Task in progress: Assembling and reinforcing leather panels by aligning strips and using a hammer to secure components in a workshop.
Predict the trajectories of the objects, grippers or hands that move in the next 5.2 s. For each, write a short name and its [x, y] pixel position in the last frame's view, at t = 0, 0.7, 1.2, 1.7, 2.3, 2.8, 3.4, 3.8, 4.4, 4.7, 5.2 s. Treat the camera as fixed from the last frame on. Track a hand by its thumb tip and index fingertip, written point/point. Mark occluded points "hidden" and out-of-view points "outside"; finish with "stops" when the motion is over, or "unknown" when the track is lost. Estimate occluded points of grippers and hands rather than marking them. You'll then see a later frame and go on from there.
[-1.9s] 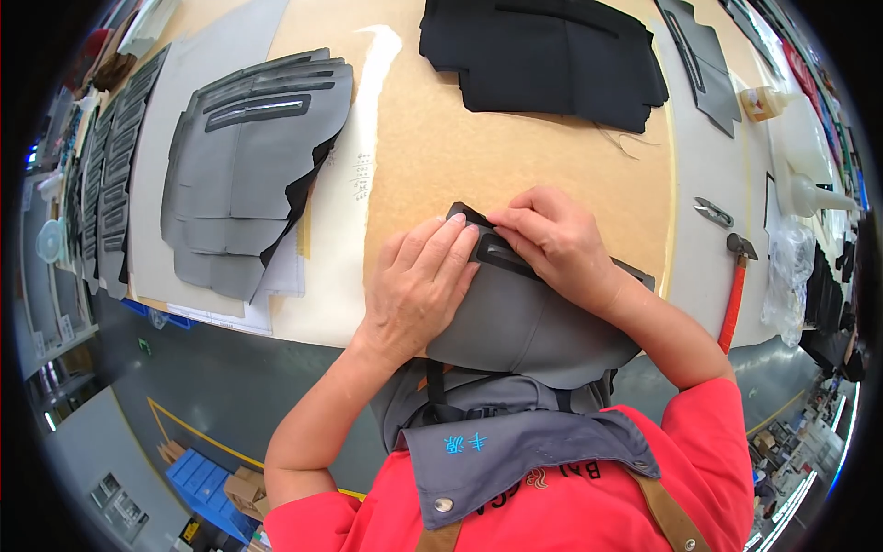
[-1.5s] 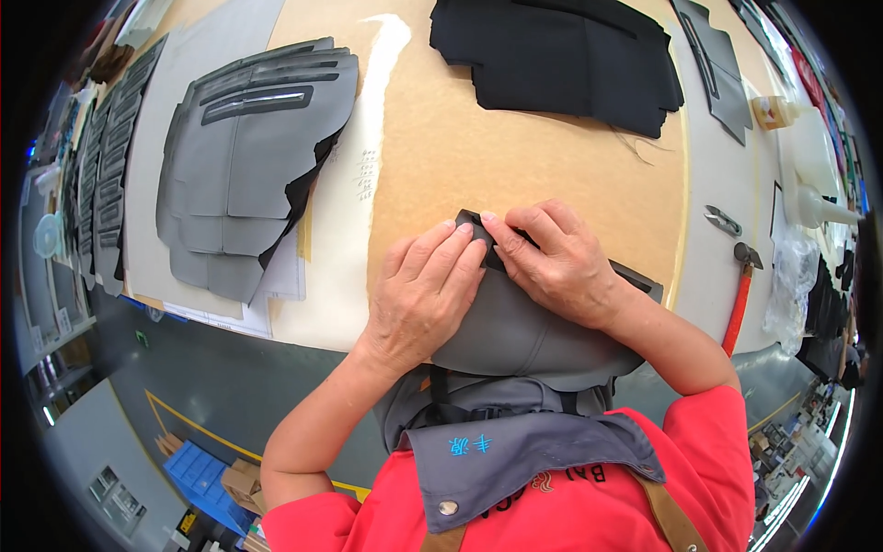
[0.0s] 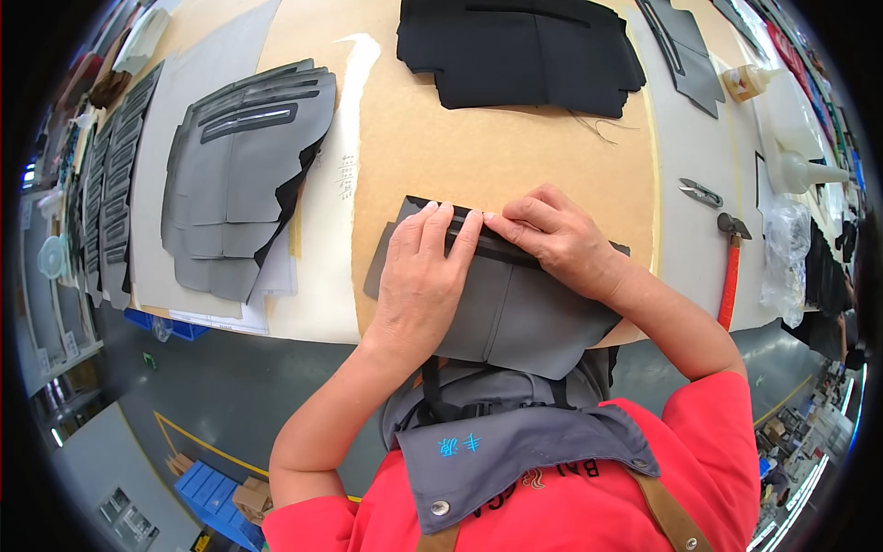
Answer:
grey leather panel with slot: [499, 295] [500, 296] [503, 298] [495, 296] [489, 297] [492, 299] [524, 299] [518, 276] [531, 277] [522, 273] [513, 273]
metal thread snips: [701, 193] [701, 193] [701, 193] [701, 193] [701, 193] [701, 193] [701, 193] [701, 193] [701, 193] [691, 190] [566, 252]
left hand: [437, 258]/[466, 211] [469, 267]/[499, 220] [479, 269]/[505, 222] [482, 276]/[515, 228] [508, 280]/[534, 233] [531, 289]/[564, 245] [478, 243]/[489, 201] [477, 249]/[469, 240] [475, 243]/[473, 246] [471, 232]/[467, 232] [468, 236]/[464, 243]
right hand: [523, 238]/[494, 221] [546, 247]/[526, 230] [549, 253]/[527, 233] [564, 253]/[541, 230] [580, 262]/[555, 248] [601, 267]/[585, 251] [602, 213]/[599, 204] [519, 275]/[521, 254] [515, 286]/[527, 270] [691, 200]/[690, 179] [577, 256]/[569, 232]

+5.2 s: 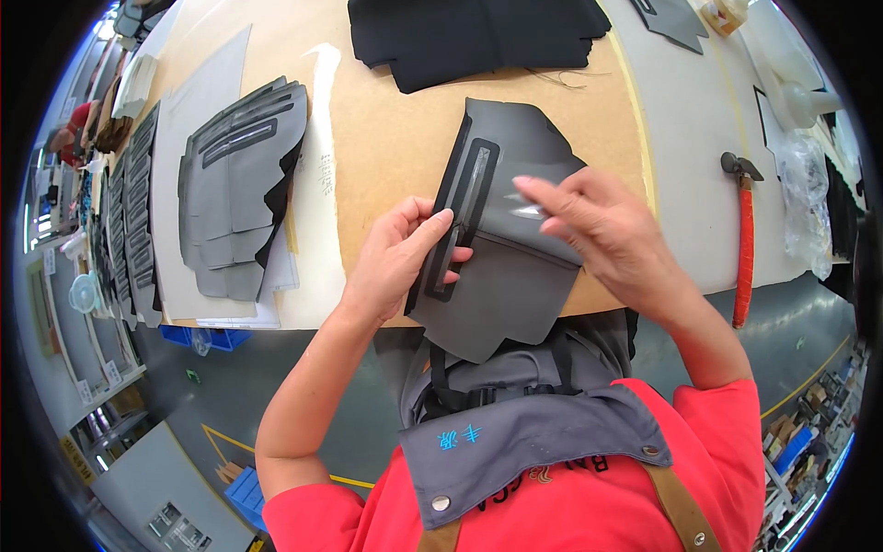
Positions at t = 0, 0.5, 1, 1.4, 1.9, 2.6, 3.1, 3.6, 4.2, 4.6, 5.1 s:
grey leather panel with slot: [504, 241] [510, 234] [512, 235] [514, 238] [528, 243] [532, 241] [537, 241] [540, 234] [519, 258] stops
metal thread snips: [541, 210] [505, 227] [493, 230] [489, 231] [513, 234] [512, 224] [527, 231] [548, 213] [678, 161] stops
left hand: [451, 210]/[452, 218] [454, 212]/[461, 216] [460, 214]/[463, 216] [464, 217]/[465, 219] [477, 215]/[476, 215] [486, 210]/[482, 210] [493, 212]/[491, 213] [458, 200]/[465, 207] [476, 223]/[476, 221] [437, 234]/[434, 215] [426, 238]/[423, 220]
right hand: [562, 214]/[547, 190] [510, 240]/[511, 213] [514, 244]/[512, 223] [518, 244]/[522, 236] [520, 241]/[536, 234] [540, 235]/[543, 229] [543, 235]/[559, 233] [521, 214]/[536, 240] [654, 167]/[686, 124] [583, 203]/[576, 184] [613, 191]/[600, 185]

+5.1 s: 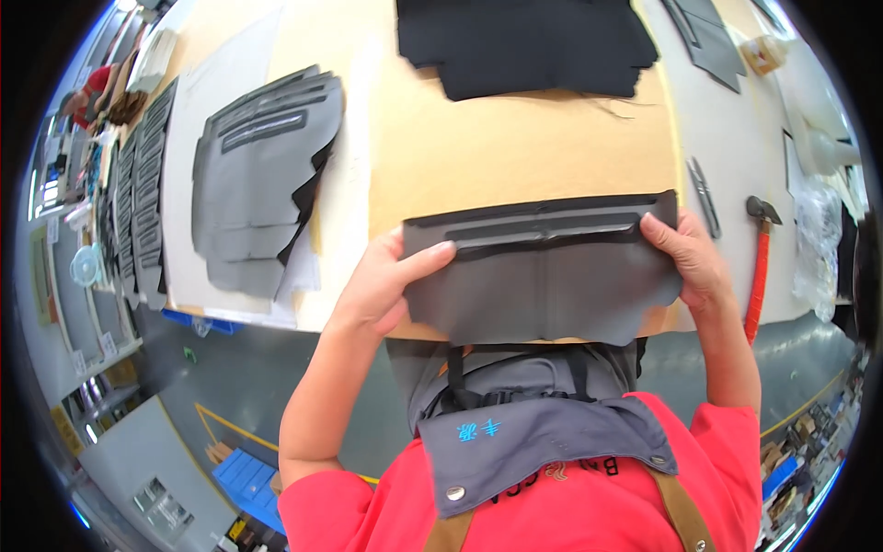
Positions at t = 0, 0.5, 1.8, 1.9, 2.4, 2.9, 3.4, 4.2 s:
grey leather panel with slot: [541, 273] [570, 380] [504, 275] [501, 274] [513, 273] stops
left hand: [453, 254]/[447, 231] [358, 394]/[412, 278] [427, 265]/[415, 240] [426, 266]/[415, 241] [429, 260]/[423, 238] [426, 248]/[421, 235] [430, 242]/[425, 241] [422, 241]/[409, 233]
right hand: [638, 222]/[625, 212] [704, 303]/[670, 296] [575, 219]/[587, 215] [579, 219]/[588, 217] [594, 215]/[601, 216] stops

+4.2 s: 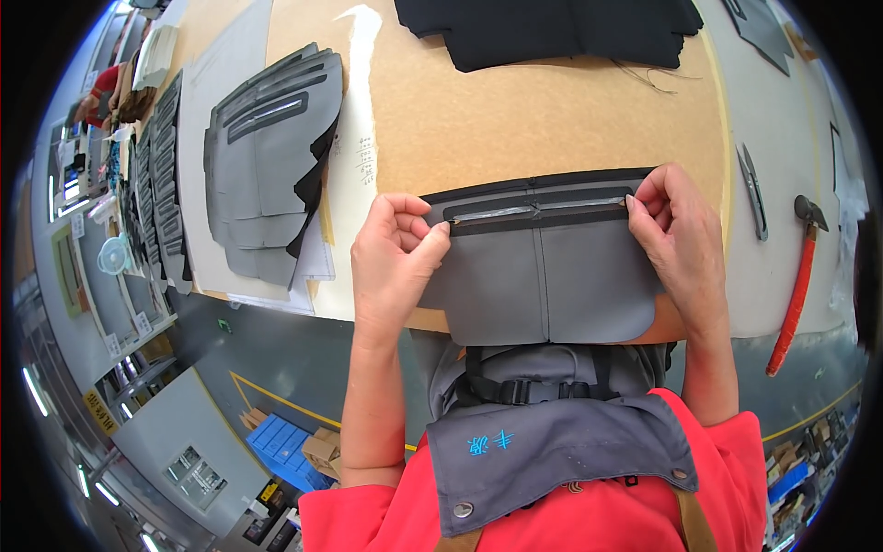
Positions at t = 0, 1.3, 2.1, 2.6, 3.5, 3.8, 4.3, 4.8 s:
grey leather panel with slot: [541, 262] [552, 276] [548, 283] [546, 285] [537, 283] [539, 281] [537, 286] [537, 288]
left hand: [444, 223]/[429, 214] [471, 200]/[465, 197] [464, 249]/[475, 226] [458, 257]/[479, 222] [457, 253]/[476, 221] [456, 257]/[481, 223] [474, 270]/[498, 230] [486, 277]/[515, 236]
right hand: [635, 203]/[648, 202] [521, 232]/[524, 215] [527, 237]/[502, 221] [538, 252]/[500, 225] [524, 239]/[498, 218] [537, 247]/[516, 227] [554, 251]/[525, 240] [573, 263]/[547, 244]

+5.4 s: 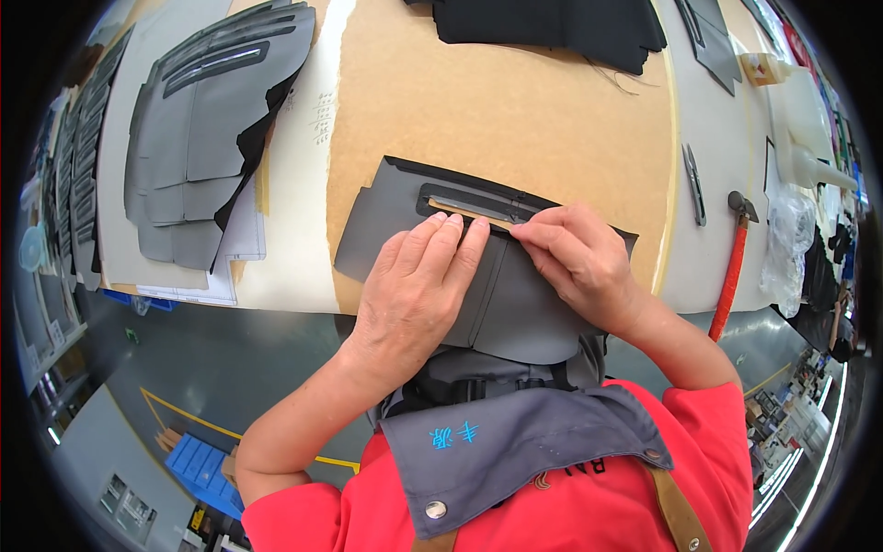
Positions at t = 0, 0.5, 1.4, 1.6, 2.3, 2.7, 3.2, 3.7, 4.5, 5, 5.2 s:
grey leather panel with slot: [493, 269] [493, 274] [492, 277] [492, 278] [487, 277] [485, 271] [480, 269] stops
left hand: [452, 271]/[480, 222] [450, 277]/[492, 232] [468, 286]/[501, 243] [469, 287]/[501, 245] [463, 286]/[505, 242] [461, 283]/[506, 239] [487, 293]/[525, 249] [504, 297]/[540, 253] [509, 303]/[550, 257] [511, 308]/[547, 263] [510, 309]/[543, 264]
right hand: [532, 247]/[521, 227] [543, 268]/[521, 237] [545, 271]/[528, 241] [550, 273]/[535, 245] [553, 272]/[538, 246] [558, 268]/[544, 240] [566, 268]/[554, 246] [567, 269]/[562, 256] [571, 275]/[573, 265] [586, 292]/[574, 275] [588, 297]/[570, 279]

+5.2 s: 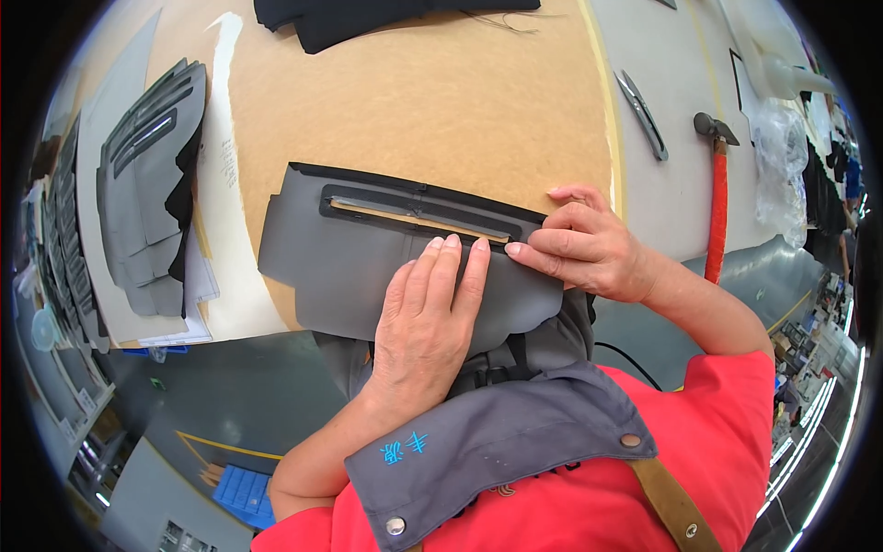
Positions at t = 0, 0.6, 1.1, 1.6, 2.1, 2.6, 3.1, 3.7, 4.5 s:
grey leather panel with slot: [411, 264] [410, 264] [402, 250] [400, 232] [416, 144] [417, 132] [408, 140] stops
left hand: [455, 296]/[477, 242] [447, 299]/[471, 243] [417, 291]/[462, 237] [404, 282]/[456, 250] [280, 247]/[309, 203] [313, 246]/[328, 205] [318, 254]/[333, 206] [306, 257]/[330, 203] [280, 264]/[317, 216]
right hand: [544, 266]/[514, 252] [538, 261]/[506, 255] [536, 251]/[514, 237] [522, 246]/[507, 229] [496, 212]/[494, 194] [368, 197]/[374, 185] [378, 206]/[359, 197] [390, 224]/[352, 202] [389, 223]/[348, 211]

